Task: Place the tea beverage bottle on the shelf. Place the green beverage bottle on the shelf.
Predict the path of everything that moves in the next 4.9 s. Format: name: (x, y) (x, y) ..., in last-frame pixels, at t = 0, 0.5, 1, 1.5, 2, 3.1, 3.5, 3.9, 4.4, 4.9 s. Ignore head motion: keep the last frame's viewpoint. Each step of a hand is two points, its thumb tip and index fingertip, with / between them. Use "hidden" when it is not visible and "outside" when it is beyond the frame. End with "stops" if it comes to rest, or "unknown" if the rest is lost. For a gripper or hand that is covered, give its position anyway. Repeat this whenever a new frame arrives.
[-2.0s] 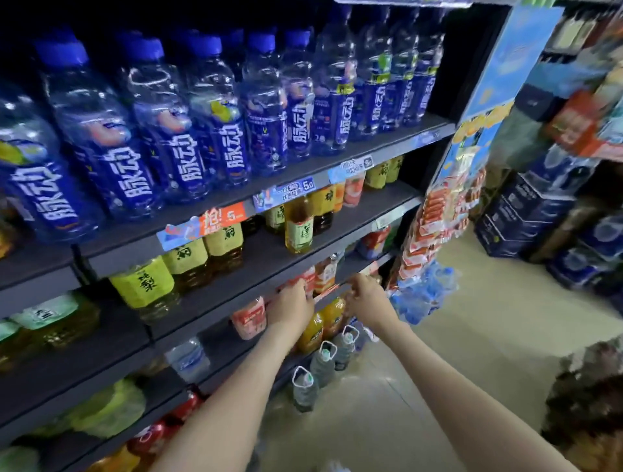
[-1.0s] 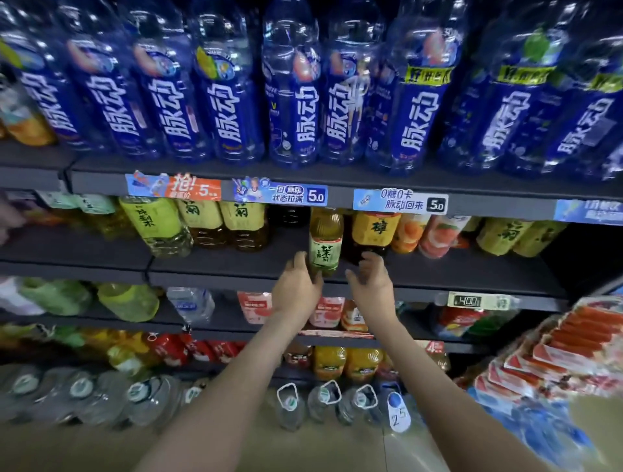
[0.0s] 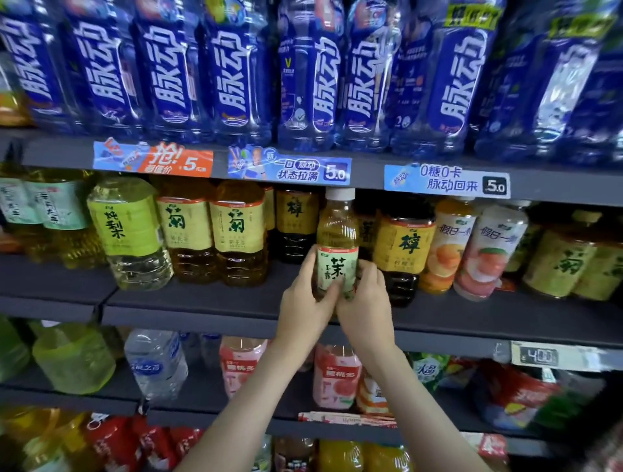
small jasmine tea bottle with pale green label: (337, 248) (341, 249) (380, 240) (378, 246) (376, 253) (376, 253) (376, 253) hidden hidden hidden
large dark tea bottle with yellow label: (401, 249) (405, 248) (487, 277) (381, 270) (294, 240) (294, 245) (294, 245) hidden hidden hidden
left hand: (343, 277)/(319, 242) (356, 278)/(325, 258) (394, 262)/(354, 237) (292, 291)/(288, 255) (259, 288)/(237, 242) outside outside outside outside outside
right hand: (340, 277)/(356, 259) (378, 247)/(432, 239) (454, 287)/(511, 273) (351, 281)/(405, 257) (275, 245)/(323, 229) outside outside outside outside outside

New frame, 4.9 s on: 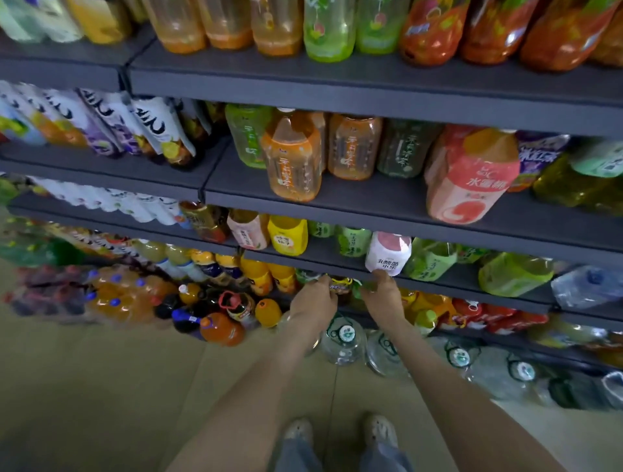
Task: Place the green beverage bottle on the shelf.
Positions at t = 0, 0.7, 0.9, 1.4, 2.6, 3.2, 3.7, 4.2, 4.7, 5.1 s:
white and pink yogurt drink bottle: (388, 253) (390, 250) (391, 244) (391, 246) (397, 242) (397, 242) (397, 242) (397, 242) (392, 240) (388, 256)
green grape tea bottle with green cap: (430, 260) (431, 255) (432, 252) (439, 259) (379, 293) (321, 244) (319, 241) stops
left hand: (333, 288)/(328, 281) (389, 265)/(372, 237) (408, 261)/(383, 231) (409, 263)/(382, 236) (381, 312)/(371, 282) (310, 256)/(300, 237) (309, 252)/(306, 240) (311, 244)/(305, 232) (379, 275)/(381, 256) (430, 282)/(436, 263)
right hand: (364, 288)/(372, 274) (410, 253)/(458, 247) (412, 247)/(455, 242) (428, 255)/(470, 251) (380, 310)/(387, 290) (313, 260)/(339, 239) (314, 253)/(342, 236) (313, 246)/(340, 234) (380, 266)/(382, 257) (474, 276)/(515, 278)

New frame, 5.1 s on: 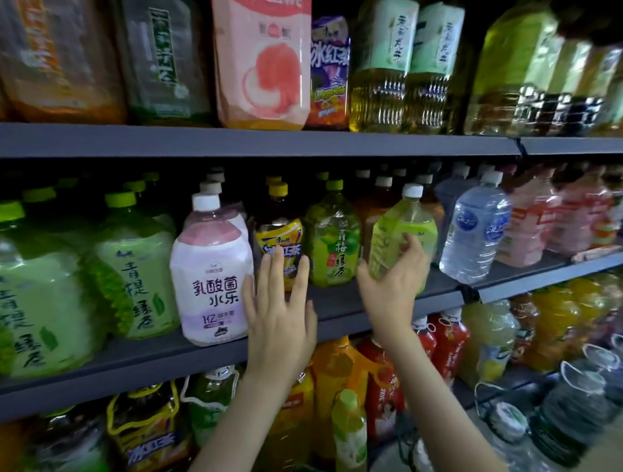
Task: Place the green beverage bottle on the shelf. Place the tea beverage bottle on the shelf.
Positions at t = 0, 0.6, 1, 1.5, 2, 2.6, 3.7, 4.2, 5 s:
large green jasmine tea bottle with white cap: (403, 243) (399, 255) (350, 262) (234, 177) (87, 194) hidden outside outside hidden
left hand: (306, 301)/(299, 257) (345, 290)/(343, 256) (382, 283)/(334, 204) (248, 189)/(184, 80) (26, 138)/outside unknown
right hand: (359, 259)/(403, 232) (378, 265)/(441, 238) (312, 297)/(372, 233) (181, 237)/(266, 129) outside/(44, 43) unknown

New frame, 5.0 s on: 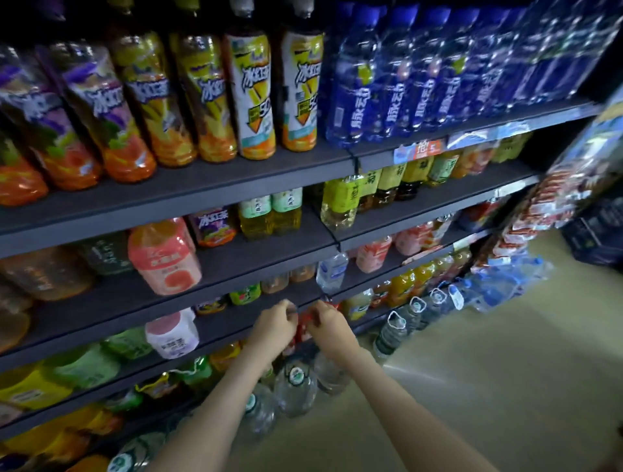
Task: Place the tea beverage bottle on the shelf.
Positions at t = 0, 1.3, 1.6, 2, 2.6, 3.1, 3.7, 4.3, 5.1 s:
left hand: (295, 311)/(297, 307) (413, 197)/(400, 197) (416, 205)/(404, 206) (473, 110)/(463, 104) (497, 166)/(482, 157) (435, 191)/(442, 159) (425, 174)/(442, 151) (473, 169)/(477, 142) (497, 167)/(503, 145)
right hand: (311, 319)/(313, 317) (432, 196)/(427, 190) (432, 199)/(427, 192) (468, 119)/(462, 108) (514, 167)/(509, 160) (444, 182)/(449, 164) (431, 175)/(446, 149) (477, 166)/(496, 148) (496, 163)/(505, 150)

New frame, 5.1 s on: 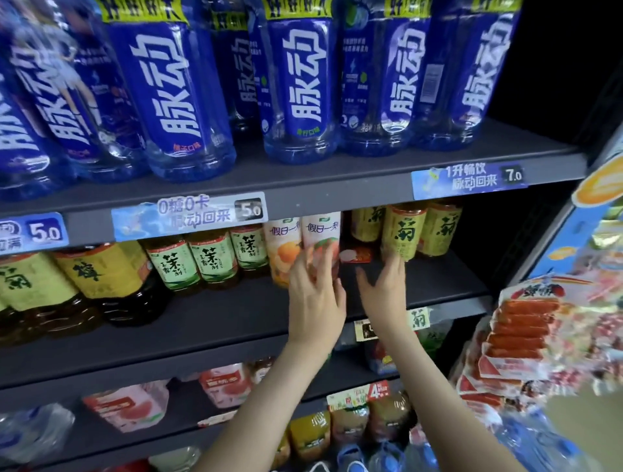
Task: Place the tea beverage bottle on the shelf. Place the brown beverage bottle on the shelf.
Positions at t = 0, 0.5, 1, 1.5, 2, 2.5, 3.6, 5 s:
small chrysanthemum tea bottle with yellow label: (403, 232) (404, 223) (384, 221) (381, 228) (383, 244) (383, 244) hidden hidden
small chrysanthemum tea bottle with yellow label: (440, 228) (439, 221) (428, 218) (416, 226) (419, 235) (419, 235) hidden hidden
left hand: (337, 281)/(326, 240) (415, 241)/(388, 222) (402, 237)/(363, 226) (396, 252)/(359, 230) (324, 286)/(319, 272) outside unknown
right hand: (360, 269)/(386, 242) (423, 238)/(448, 218) (414, 238)/(436, 224) (407, 249)/(436, 228) (345, 277)/(348, 258) outside unknown

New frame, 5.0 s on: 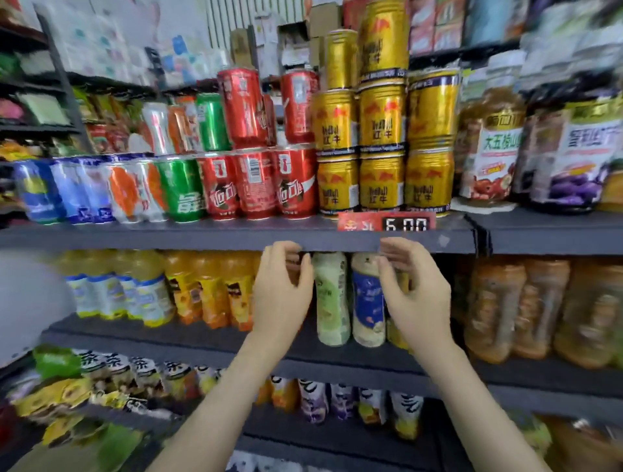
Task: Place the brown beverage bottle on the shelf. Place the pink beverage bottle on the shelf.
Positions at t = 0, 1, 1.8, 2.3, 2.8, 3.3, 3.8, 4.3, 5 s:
slim brown honey tea bottle: (494, 307) (494, 307) (494, 307) (494, 307) (492, 295) (488, 296) (488, 292) (487, 297) hidden
slim brown honey tea bottle: (538, 307) (538, 307) (538, 307) (538, 307) (538, 307) (537, 298) (533, 294) (527, 304) (527, 304)
left hand: (307, 256)/(303, 250) (356, 318)/(323, 290) (618, 171)/(549, 154) outside/(568, 143) (519, 333)/(462, 298) (509, 338)/(464, 298) (502, 340)/(459, 303) outside outside
right hand: (380, 258)/(381, 240) (387, 322)/(424, 307) outside outside (588, 348)/outside (529, 328)/(562, 311) (559, 336)/(567, 312) outside outside

